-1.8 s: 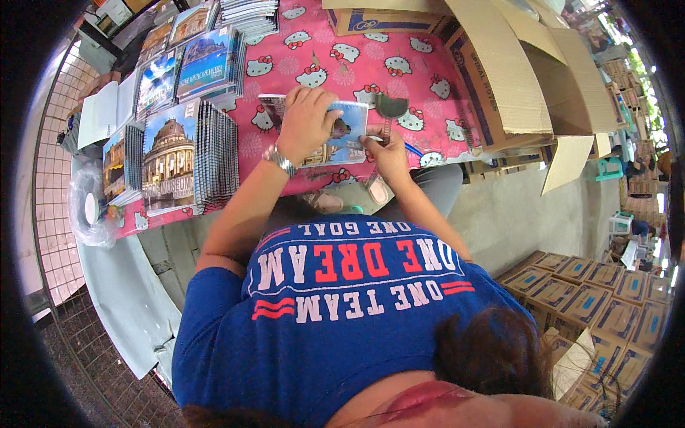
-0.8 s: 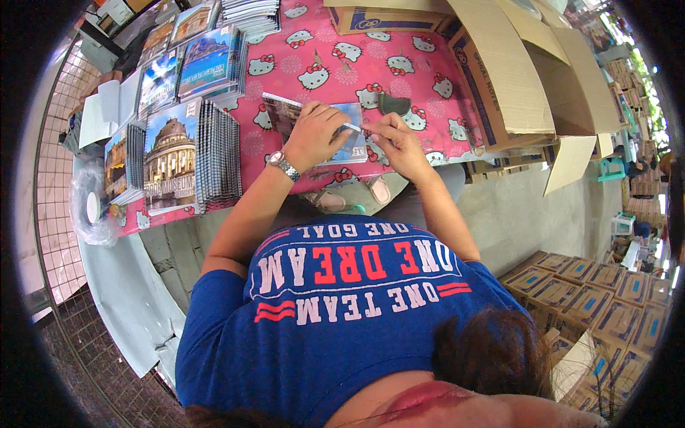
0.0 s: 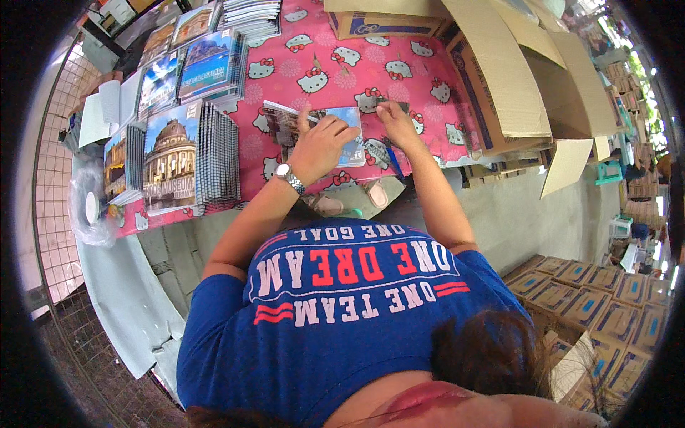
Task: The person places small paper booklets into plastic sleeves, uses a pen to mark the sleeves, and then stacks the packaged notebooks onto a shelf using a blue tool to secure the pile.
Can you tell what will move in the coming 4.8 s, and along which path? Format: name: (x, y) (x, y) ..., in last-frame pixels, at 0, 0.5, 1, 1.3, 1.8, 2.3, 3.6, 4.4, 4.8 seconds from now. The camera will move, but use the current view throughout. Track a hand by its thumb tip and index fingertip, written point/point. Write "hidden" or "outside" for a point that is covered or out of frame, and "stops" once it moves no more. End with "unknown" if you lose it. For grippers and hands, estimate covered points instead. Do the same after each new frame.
spiral notebook with domed building cover: (300, 126) (317, 129) (336, 134) (336, 131) (343, 135) (352, 142) (348, 142) (330, 123) (336, 123)
dark green rubber pad: (396, 108) (379, 134) (387, 138) (365, 135) (381, 129) (362, 134) (336, 112) (389, 109) (389, 109)
blue-handled pliers: (393, 158) (393, 158) (393, 158) (393, 158) (393, 158) (393, 158) (393, 158) (375, 150) (370, 148)
left hand: (339, 142)/(350, 131) (346, 155)/(336, 137) (351, 154)/(345, 134) (349, 155)/(346, 135) (333, 141)/(332, 123) (343, 148)/(342, 129) (325, 126)/(328, 110) (306, 120)/(301, 117) (308, 126)/(302, 114)
right hand: (378, 116)/(385, 108) (396, 139)/(365, 133) (380, 141)/(362, 134) (380, 142)/(360, 132) (373, 139)/(356, 127) (385, 136)/(364, 128) (354, 116)/(336, 111) (390, 145)/(411, 123) (366, 153)/(376, 127)

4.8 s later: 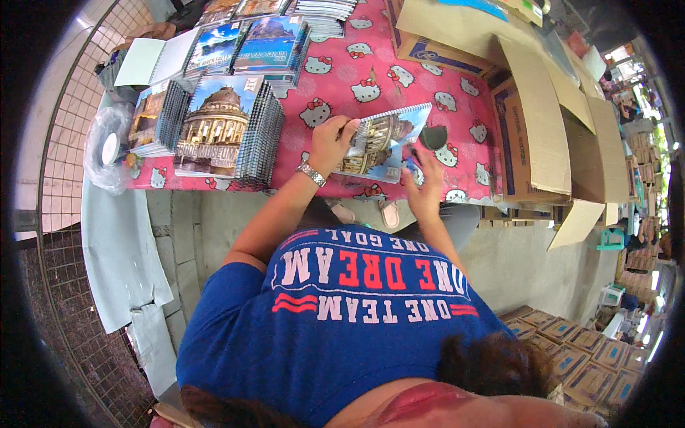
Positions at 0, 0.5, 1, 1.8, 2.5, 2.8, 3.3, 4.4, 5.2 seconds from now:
spiral notebook with domed building cover: (383, 137) (389, 131) (376, 112) (219, 127) (216, 123) stops
spiral notebook with domed building cover: hidden hidden (361, 149) (361, 149) (361, 149) (361, 149) (365, 147) (364, 130) (361, 133)
blue-handled pliers: (414, 169) (373, 152) (387, 167) (441, 175) stops
left hand: (357, 132)/(353, 119) (352, 134)/(354, 123) (347, 112)/(353, 98) (219, 120)/(204, 97) (369, 178)/(378, 162) (364, 175)/(376, 163) (366, 171)/(371, 162) (389, 132)/(391, 110) (389, 150)/(394, 143)
right hand: (404, 172)/(419, 150) (365, 162)/(373, 134) (383, 164)/(378, 145) (485, 148)/(493, 144) (458, 141)/(461, 132) (417, 172)/(411, 170) (408, 170)/(400, 169) (393, 162)/(396, 159) (417, 155)/(416, 142)

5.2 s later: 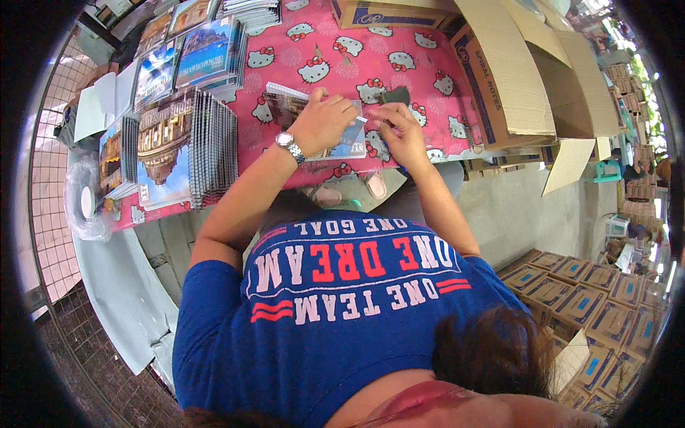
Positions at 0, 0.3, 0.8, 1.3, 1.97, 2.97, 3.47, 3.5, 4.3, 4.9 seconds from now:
spiral notebook with domed building cover: (312, 116) (312, 115) (312, 121) (323, 120) (324, 118) (333, 125) (330, 125) (330, 126) (341, 132) (347, 138)
dark green rubber pad: (396, 96) (396, 96) (396, 96) (397, 100) (395, 100) (391, 134) (364, 130) (363, 130) (358, 123) (361, 108)
left hand: (348, 125)/(351, 117) (351, 127)/(351, 118) (349, 133)/(341, 117) (359, 142)/(349, 126) (359, 141)/(348, 125) (353, 150)/(345, 130) (331, 136)/(329, 116) (331, 137)/(328, 116) (340, 139)/(337, 118) (341, 125)/(338, 106)
right hand: (378, 124)/(373, 110) (376, 128)/(369, 120) (372, 130)/(368, 120) (386, 99)/(391, 90) (379, 135)/(379, 128) (386, 139)/(363, 128) (375, 142)/(355, 124) (374, 142)/(354, 125) (370, 135)/(352, 122) (369, 118)/(356, 105)

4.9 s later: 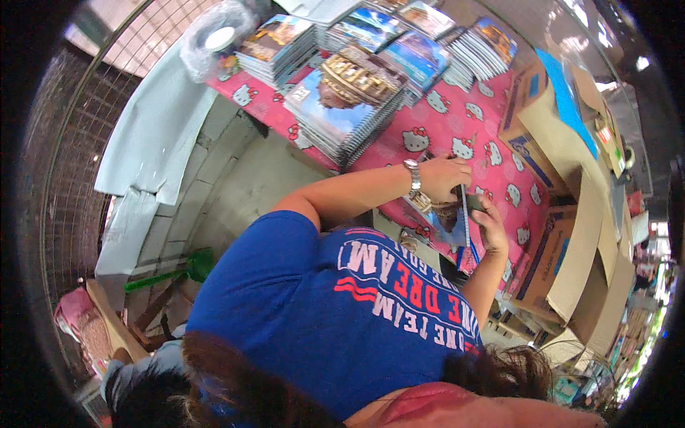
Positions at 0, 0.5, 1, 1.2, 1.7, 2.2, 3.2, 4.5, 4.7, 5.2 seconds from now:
spiral notebook with domed building cover: (452, 214) (452, 206) (450, 192) (450, 190) (457, 184) (458, 185) (336, 88) (348, 86) stops
dark green rubber pad: (474, 203) (475, 194) (487, 221) stops
blue-handled pliers: (467, 257) (467, 257) (467, 257) (463, 243) (455, 190) (447, 189) (476, 253) stops
left hand: (452, 202)/(462, 188) (453, 190)/(462, 175) (448, 175)/(448, 165) (441, 173)/(440, 160) (437, 166)/(439, 157) (433, 167)/(435, 159) (291, 75)/(282, 68) (408, 175)/(407, 177) (408, 179)/(407, 176) (419, 165)/(418, 148)
right hand: (477, 216)/(472, 198) (487, 204)/(475, 182) (479, 231)/(505, 229) (451, 251)/(475, 246) (438, 203)/(459, 185) (432, 201)/(455, 182) (463, 216)/(473, 216) (453, 209)/(461, 213) (456, 209)/(462, 211) (447, 204)/(454, 199)

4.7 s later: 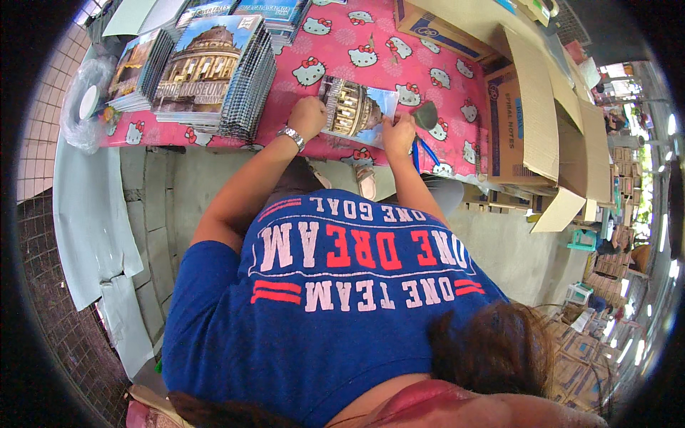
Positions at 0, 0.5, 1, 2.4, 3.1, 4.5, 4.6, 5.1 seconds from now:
spiral notebook with domed building cover: (358, 112) (354, 105) (351, 98) (345, 98) (350, 96) (351, 109) (353, 110) (360, 110)
dark green rubber pad: (425, 114) (425, 114) (425, 114) (425, 114) (425, 114) (418, 118) (414, 125) (397, 130)
left hand: (322, 113)/(319, 111) (323, 95)/(315, 79) (387, 108)/(396, 93) (384, 116)/(385, 107) (387, 114)/(388, 106) (365, 132)/(368, 115) (365, 133)/(368, 115) (370, 138)/(374, 121)
right hand: (385, 117)/(393, 116) (372, 117)/(378, 109) (372, 118)/(379, 106) (405, 127)/(405, 116) (404, 127)/(409, 121) (413, 129)/(411, 107) (413, 138)/(402, 113) (415, 146)/(394, 122)

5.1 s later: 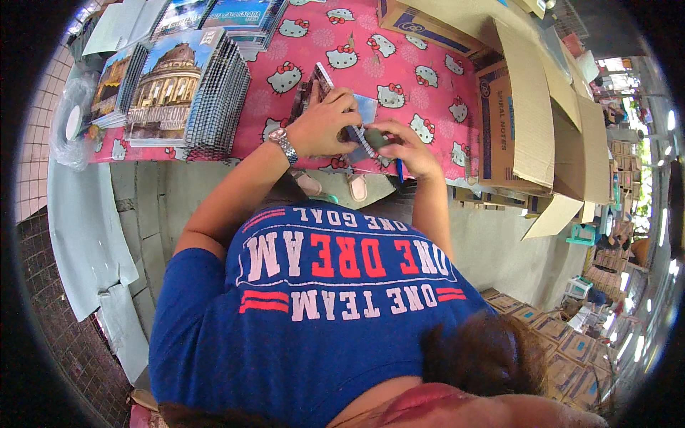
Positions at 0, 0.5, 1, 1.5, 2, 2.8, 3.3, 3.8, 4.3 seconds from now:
spiral notebook with domed building cover: (340, 116) (350, 116) (356, 122) (357, 123) (356, 128) (356, 110) (357, 100) (356, 98) (123, 57)
dark green rubber pad: (376, 138) (389, 135) (384, 123) (373, 106) (365, 106) (399, 110) stops
blue-handled pliers: (400, 168) (400, 168) (400, 168) (400, 168) (400, 168) (400, 168) (331, 121) (327, 137) (397, 155)
left hand: (350, 146)/(354, 127) (352, 144)/(357, 122) (343, 125)/(345, 103) (337, 114)/(344, 95) (335, 108)/(338, 93) (325, 92)/(322, 85) (318, 96)/(316, 87) (316, 100)/(317, 87) unknown
right hand: (395, 156)/(374, 129) (407, 153)/(382, 122) (398, 130)/(371, 103) (381, 119)/(361, 95) (378, 116)/(355, 93) (401, 139)/(418, 123) (333, 139)/(344, 108) (336, 121)/(327, 111) (391, 159)/(399, 140)

